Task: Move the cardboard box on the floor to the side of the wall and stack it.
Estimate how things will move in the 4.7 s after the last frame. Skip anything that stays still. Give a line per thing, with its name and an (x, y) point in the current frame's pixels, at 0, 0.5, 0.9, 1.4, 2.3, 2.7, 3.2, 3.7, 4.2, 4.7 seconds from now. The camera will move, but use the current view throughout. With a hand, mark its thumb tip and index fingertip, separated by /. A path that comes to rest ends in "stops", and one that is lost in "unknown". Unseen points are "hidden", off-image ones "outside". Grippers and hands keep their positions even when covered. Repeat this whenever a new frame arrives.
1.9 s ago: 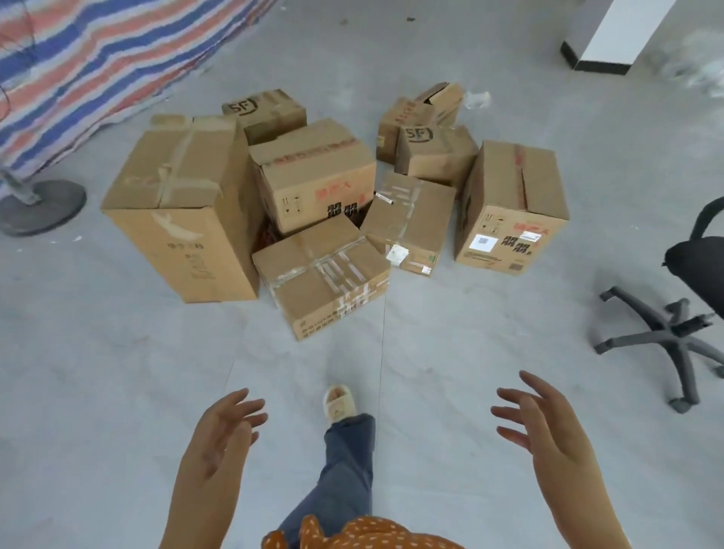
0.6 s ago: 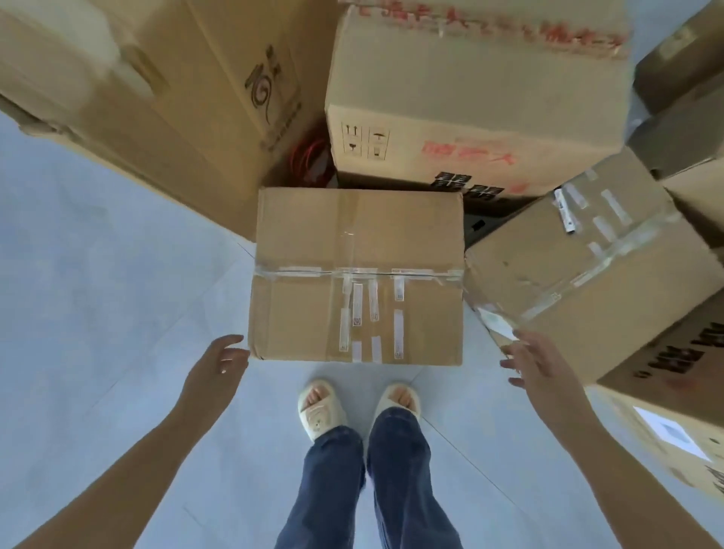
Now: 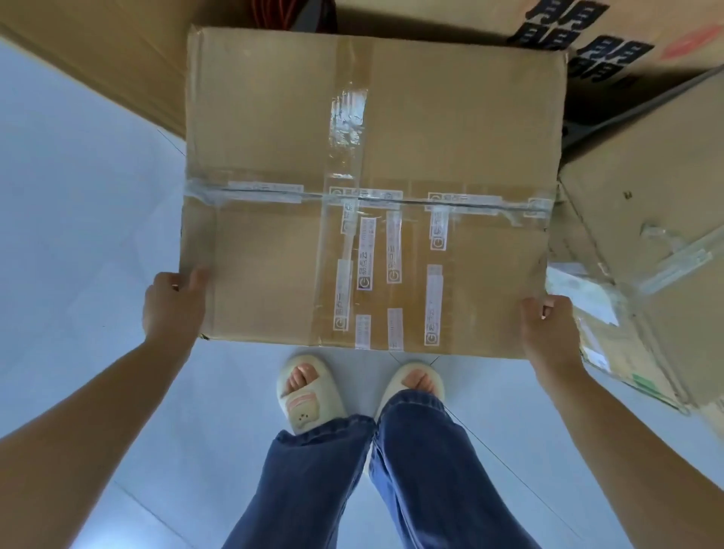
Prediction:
flat cardboard box with crossed clear tape and white strips: (371, 195) (349, 296) hidden hidden hidden hidden hidden hidden hidden hidden
left hand: (202, 268)/(191, 281) outside unknown
right hand: (529, 298)/(530, 304) outside unknown

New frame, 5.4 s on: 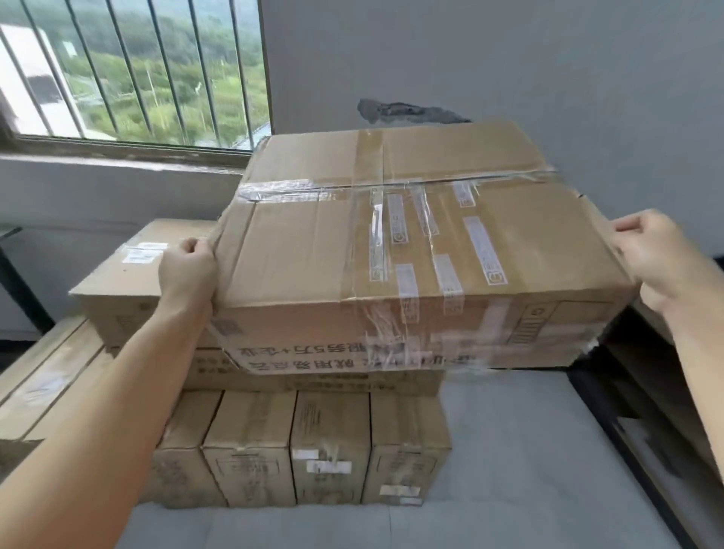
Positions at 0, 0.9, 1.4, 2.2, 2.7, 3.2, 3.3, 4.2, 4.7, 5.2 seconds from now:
flat cardboard box with crossed clear tape and white strips: (409, 249) (383, 213) (389, 208) (408, 235) hidden hidden hidden hidden hidden hidden
left hand: (206, 238)/(216, 256) (276, 205)/(283, 212) (288, 214)/(281, 208) (381, 385)/(394, 376) outside unknown
right hand: (589, 213)/(602, 226) (480, 217)/(485, 224) (488, 233)/(498, 225) (530, 485)/(543, 494) outside unknown

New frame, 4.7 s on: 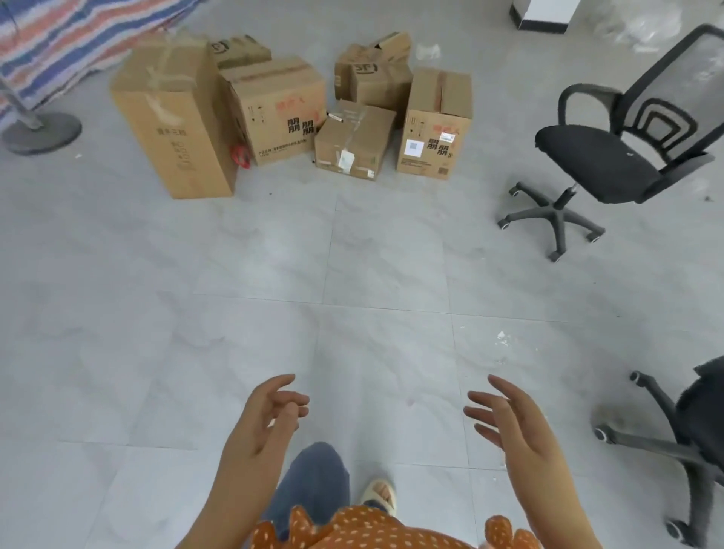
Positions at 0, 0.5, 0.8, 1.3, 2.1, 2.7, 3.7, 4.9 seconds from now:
tall cardboard box with red-lettered tape and white labels: (436, 122) (436, 122) (436, 122) (436, 122) (436, 122) (436, 118) (420, 102) (355, 103)
left hand: (300, 391)/(303, 376) (333, 152)/(341, 140) (339, 99)/(345, 90) (378, 18)/(375, 22) outside/(395, 2) (419, 86)/(409, 96) (396, 44)/(397, 42) (420, 56)/(409, 60)
right hand: (494, 398)/(482, 378) (460, 157)/(455, 155) (455, 103)/(449, 100) (459, 22)/(453, 21) outside/(459, 8) (470, 97)/(476, 103) (465, 49)/(465, 53) (397, 8)/(394, 6)

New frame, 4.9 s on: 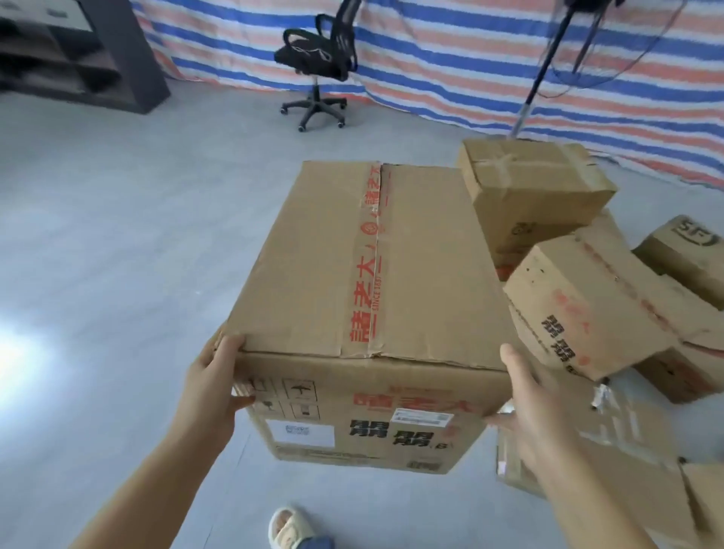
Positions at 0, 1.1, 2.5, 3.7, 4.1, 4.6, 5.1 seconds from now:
tall cardboard box with red-lettered tape and white labels: (371, 317) outside outside outside outside outside outside
left hand: (247, 335)/(257, 319) outside outside outside outside outside outside
right hand: (511, 346)/(507, 336) outside outside outside outside outside outside

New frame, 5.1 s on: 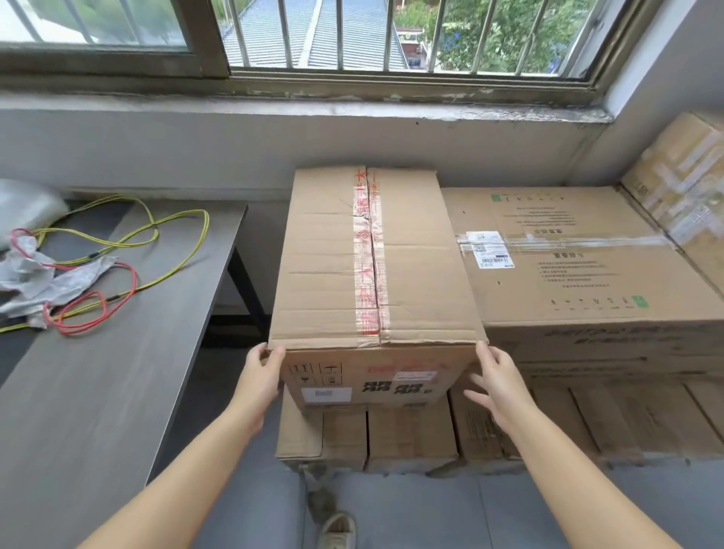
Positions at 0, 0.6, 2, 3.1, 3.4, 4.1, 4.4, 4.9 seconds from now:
tall cardboard box with red-lettered tape and white labels: (373, 289) (397, 315) hidden hidden hidden hidden hidden hidden
left hand: (281, 342)/(273, 338) (352, 520)/(366, 492) unknown
right hand: (478, 340)/(480, 343) outside unknown

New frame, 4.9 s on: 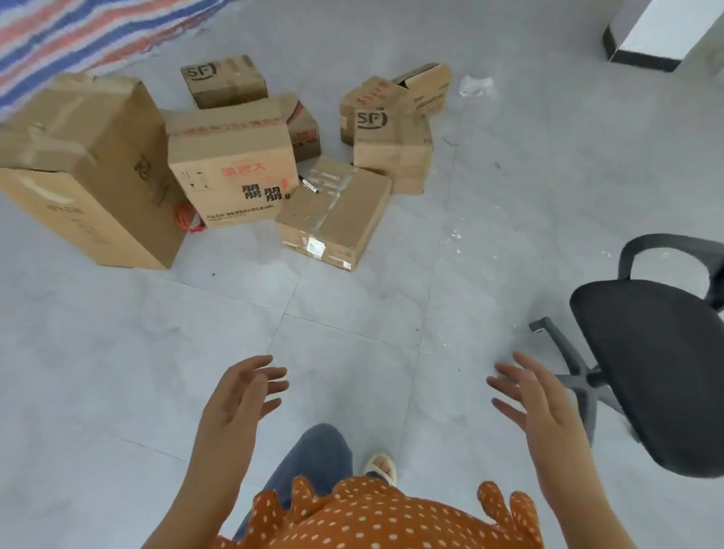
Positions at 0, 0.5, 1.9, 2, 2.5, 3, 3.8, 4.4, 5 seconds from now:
flat cardboard box with a single clear tape seam: (334, 213) (334, 213) (333, 212) (332, 214) (337, 199) (335, 150) (289, 170) (210, 290) outside
left hand: (258, 375)/(272, 362) (318, 155)/(327, 147) (342, 235)/(342, 248) (342, 238)/(343, 251) (328, 217)/(324, 220) (310, 155)/(307, 163) (364, 176)/(352, 193) (325, 342)/(311, 352) outside
right hand: (525, 369)/(509, 352) (483, 154)/(475, 152) (371, 176)/(377, 177) (371, 179)/(378, 181) (375, 157)/(376, 158) (361, 78)/(353, 82) (291, 57)/(274, 60) (176, 140)/(162, 138) outside

